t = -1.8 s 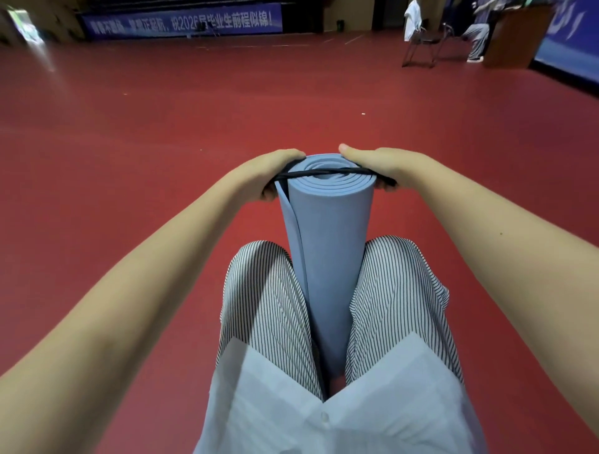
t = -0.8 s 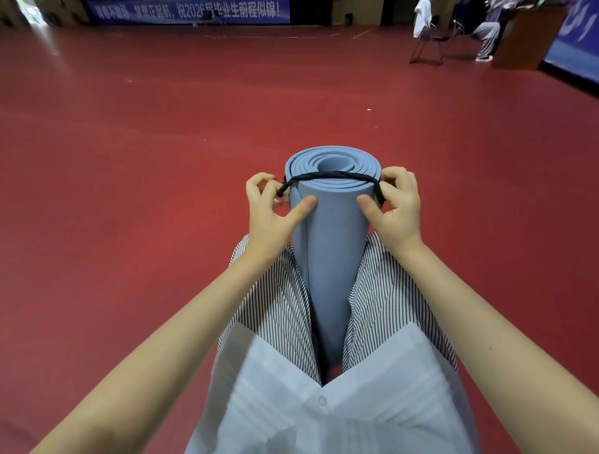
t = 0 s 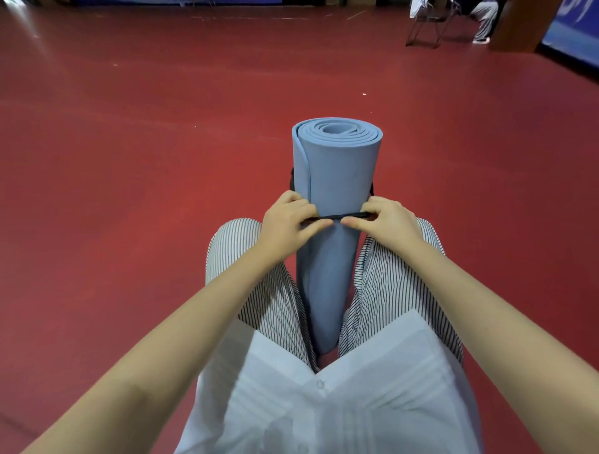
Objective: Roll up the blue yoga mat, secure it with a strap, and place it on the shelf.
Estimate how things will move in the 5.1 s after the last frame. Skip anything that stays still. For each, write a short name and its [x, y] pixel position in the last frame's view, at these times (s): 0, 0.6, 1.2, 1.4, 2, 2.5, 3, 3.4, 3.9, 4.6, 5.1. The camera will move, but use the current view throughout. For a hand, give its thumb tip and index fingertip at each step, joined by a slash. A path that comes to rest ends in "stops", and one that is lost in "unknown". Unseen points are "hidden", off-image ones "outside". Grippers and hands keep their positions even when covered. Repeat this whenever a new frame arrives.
rolled blue yoga mat: [332, 225] [317, 225] [323, 223] [320, 222] [323, 225] [322, 224] [325, 226] [326, 227] [325, 226] [325, 223] [334, 209]
black elastic strap: [335, 217] [317, 219] [323, 227] [321, 225] [326, 236] [323, 237] [324, 240] [328, 248] [325, 252] [322, 249] [334, 227]
left hand: [328, 216]/[306, 223] [310, 216]/[286, 234] [313, 224]/[296, 232] [315, 222]/[292, 228] [317, 232]/[295, 240] [314, 235]/[289, 217] [315, 237]/[302, 198] [322, 252]/[312, 218] [311, 259]/[293, 202] [321, 239]/[294, 195] [342, 200]/[322, 183]
right hand: [341, 216]/[353, 217] [318, 221]/[347, 235] [333, 223]/[349, 229] [328, 221]/[344, 225] [320, 219]/[359, 188] [318, 224]/[347, 185] [318, 228]/[348, 198] [328, 242]/[362, 190] [324, 258]/[344, 224] [322, 241]/[355, 193] [335, 208]/[357, 187]

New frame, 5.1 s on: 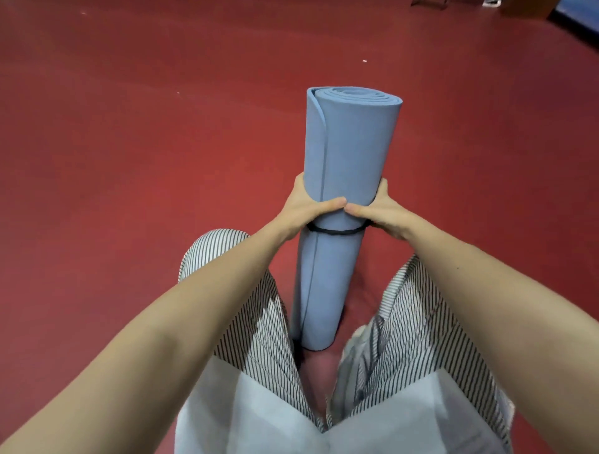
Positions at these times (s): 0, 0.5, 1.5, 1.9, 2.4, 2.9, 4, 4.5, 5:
rolled blue yoga mat: [338, 212] [355, 187] outside hidden hidden hidden hidden hidden hidden
black elastic strap: [337, 232] [356, 189] outside hidden hidden hidden hidden hidden hidden
left hand: [350, 205]/[324, 179] [364, 160]/[354, 155] outside unknown
right hand: [339, 211]/[364, 183] [358, 171]/[372, 161] outside unknown

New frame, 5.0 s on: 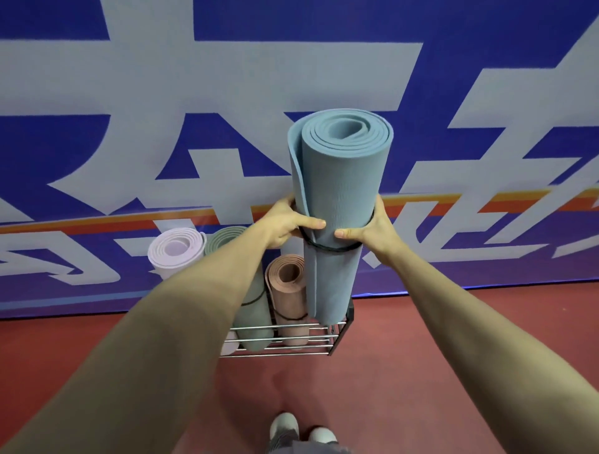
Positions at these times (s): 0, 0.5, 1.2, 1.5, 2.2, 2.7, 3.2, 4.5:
rolled blue yoga mat: [336, 221] [341, 237] [329, 218] [344, 229] [329, 265] [331, 271] [335, 269] [328, 262]
black elastic strap: [332, 249] [337, 269] [332, 250] [344, 263] [333, 293] [332, 293] [333, 293] hidden
rolled lavender yoga mat: [180, 262] [180, 262] [180, 262] [180, 262] [180, 262] [180, 262] [180, 262] [197, 288]
left hand: [323, 230]/[316, 204] [321, 186]/[325, 213] [298, 168]/[313, 199] [313, 189]/[328, 210] [307, 222]/[327, 236] [309, 209]/[311, 230] [335, 223]/[317, 221] [180, 230]/[190, 249]
right hand: [333, 236]/[355, 192] [357, 223]/[360, 211] [358, 172]/[340, 193] [374, 193]/[346, 213] [357, 239]/[340, 254] [344, 213]/[341, 217] [343, 221]/[350, 216] [183, 230]/[197, 234]

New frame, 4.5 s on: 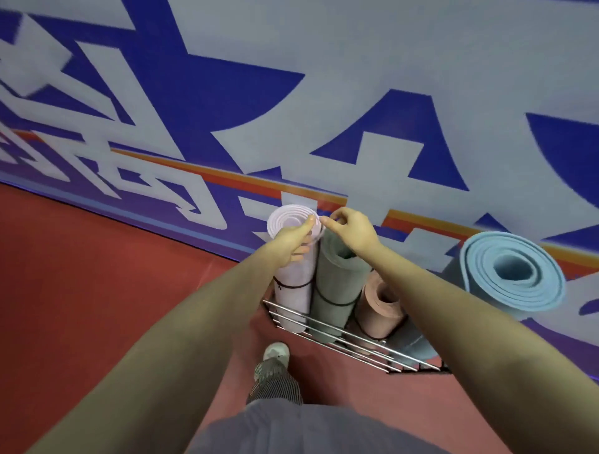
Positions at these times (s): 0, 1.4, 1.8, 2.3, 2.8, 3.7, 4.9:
rolled lavender yoga mat: [295, 267] [285, 238] [285, 249] [284, 265] [287, 270] [290, 264] [290, 264]
rolled green yoga mat: [339, 281] [339, 281] [339, 281] [339, 281] [339, 281] [337, 264] [342, 273]
left hand: [314, 214]/[312, 234] [282, 227]/[280, 214] [285, 243]/[282, 232] [283, 257]/[278, 251] [288, 265]/[283, 254] [342, 228]/[330, 226] [329, 253]/[340, 231]
right hand: [320, 216]/[329, 223] [300, 223]/[320, 224] [294, 242]/[312, 228] [294, 252]/[298, 246] [298, 260]/[303, 254] [350, 228]/[374, 231] [345, 265]/[352, 268]

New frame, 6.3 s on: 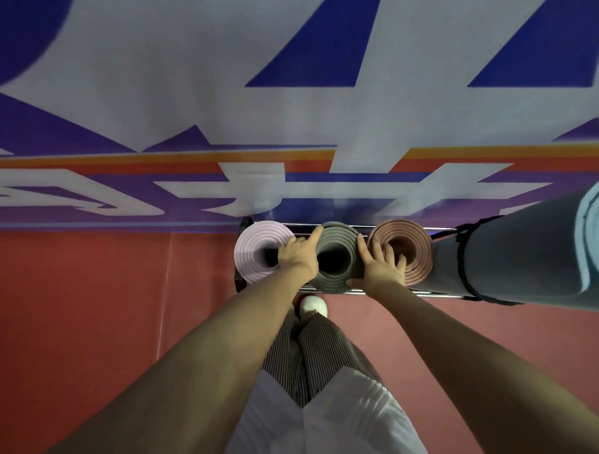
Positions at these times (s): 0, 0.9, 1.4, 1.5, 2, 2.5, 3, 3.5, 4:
rolled blue yoga mat: [515, 259] [515, 259] [515, 259] [515, 259] [515, 259] [515, 259] [503, 255] [506, 265] [512, 265]
black elastic strap: [462, 260] [462, 260] [462, 260] [462, 260] [462, 260] [462, 260] [512, 310] [520, 320] [521, 320]
left hand: [314, 259]/[319, 221] [393, 247]/[375, 219] [383, 256]/[368, 225] [396, 251]/[374, 228] [431, 247]/[411, 238] [504, 180]/[489, 196] outside/[568, 210] outside/[570, 218] outside/[595, 213]
right hand: [345, 277]/[361, 231] [400, 262]/[403, 270] [393, 263]/[400, 269] [400, 262]/[400, 271] [423, 267]/[422, 274] [484, 228]/[468, 240] outside outside outside

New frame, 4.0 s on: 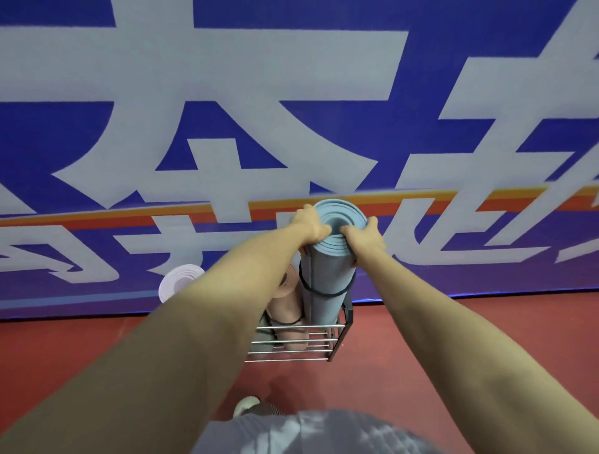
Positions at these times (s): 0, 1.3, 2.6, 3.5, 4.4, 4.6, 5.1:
rolled blue yoga mat: [328, 270] [334, 280] [330, 280] [335, 284] [325, 304] stops
black elastic strap: [326, 295] [330, 308] [322, 313] hidden hidden hidden hidden
left hand: [327, 225]/[305, 213] [334, 245]/[323, 223] [330, 243]/[334, 234] [336, 261]/[329, 254] [318, 278]/[305, 269] [321, 277]/[320, 258] [322, 298]/[310, 282]
right hand: [344, 228]/[359, 226] [338, 242]/[357, 247] [337, 242]/[349, 242] [342, 256]/[345, 247] [327, 282]/[330, 271] [325, 283]/[328, 271] [322, 274]/[333, 268]

